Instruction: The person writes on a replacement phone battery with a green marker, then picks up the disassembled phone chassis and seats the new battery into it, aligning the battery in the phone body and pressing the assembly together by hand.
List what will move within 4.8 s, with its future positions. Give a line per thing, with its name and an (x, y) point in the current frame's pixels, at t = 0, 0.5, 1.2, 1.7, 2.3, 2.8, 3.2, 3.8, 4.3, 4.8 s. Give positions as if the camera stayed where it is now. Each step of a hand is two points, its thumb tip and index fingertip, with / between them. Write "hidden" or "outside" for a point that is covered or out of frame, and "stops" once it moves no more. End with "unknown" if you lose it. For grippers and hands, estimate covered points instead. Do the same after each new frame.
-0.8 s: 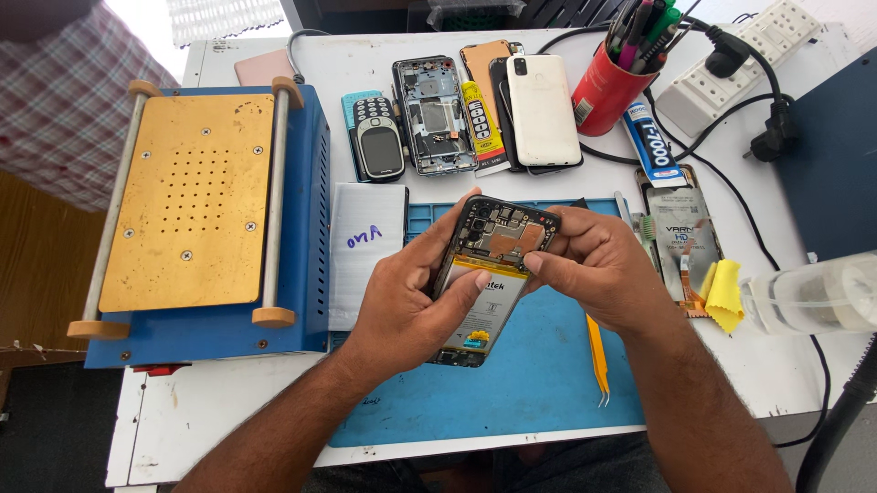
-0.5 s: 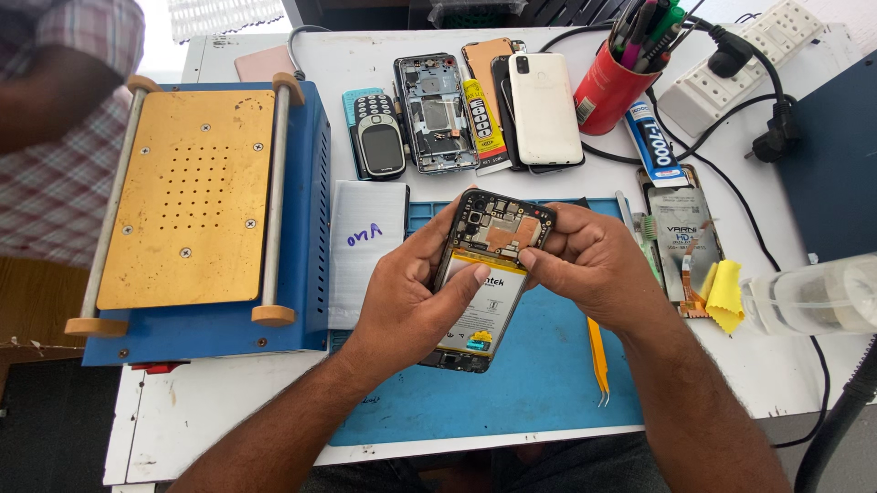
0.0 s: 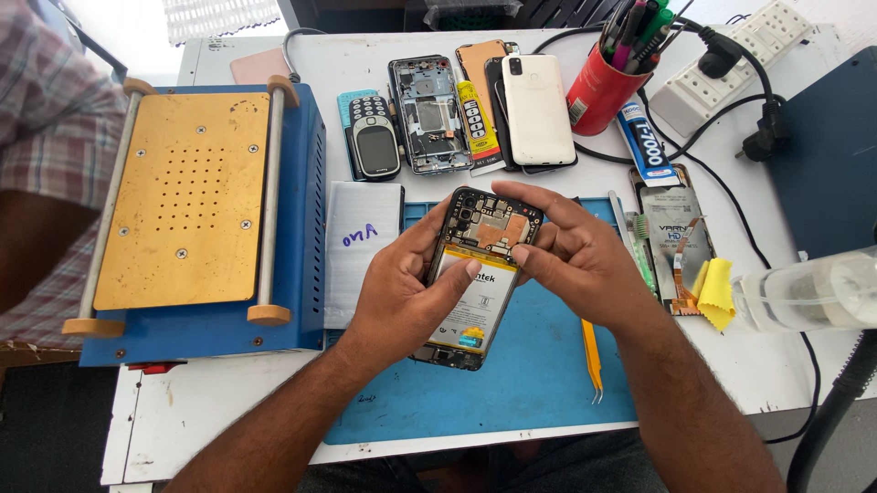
opened black smartphone with battery: (474, 279) (474, 276) (467, 281) (466, 279) (466, 278) (491, 256) stops
left hand: (474, 269)/(457, 199) (474, 266)/(459, 198) (442, 248)/(454, 218) (440, 246)/(454, 216) (443, 247)/(452, 206) (442, 233)/(482, 225) (486, 279)/(496, 243) (485, 282)/(493, 241) (486, 288)/(494, 248) (468, 259)/(490, 238)
right hand: (519, 254)/(505, 189) (509, 248)/(499, 194) (495, 259)/(483, 203) (507, 251)/(488, 197) (503, 256)/(486, 194) (527, 222)/(523, 163) (522, 224)/(517, 159) (526, 228)/(519, 161) (514, 230)/(518, 180) (522, 213)/(520, 166)

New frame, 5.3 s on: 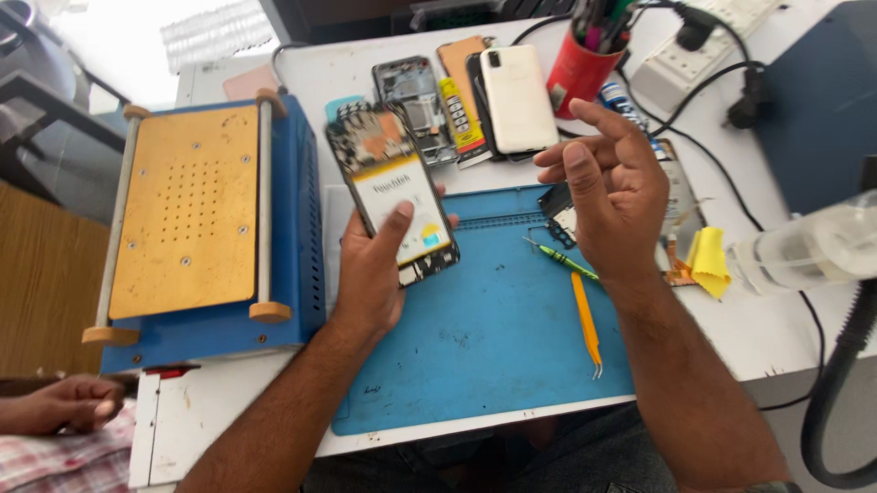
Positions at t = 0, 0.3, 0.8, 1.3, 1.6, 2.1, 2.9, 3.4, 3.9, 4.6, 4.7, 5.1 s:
opened black smartphone with battery: (392, 194) (449, 218) (510, 214) (448, 274) (442, 299) (440, 304) stops
left hand: (403, 202)/(411, 186) (414, 208)/(462, 206) (467, 249)/(435, 176) (446, 244)/(442, 203) (433, 267)/(427, 228) (435, 272)/(427, 237) (436, 274)/(428, 236) stops
right hand: (574, 146)/(579, 107) (607, 165)/(592, 137) (521, 277)/(530, 229) (481, 335)/(487, 286) (490, 323)/(477, 308) (480, 330)/(473, 321) (479, 332)/(473, 325) stops

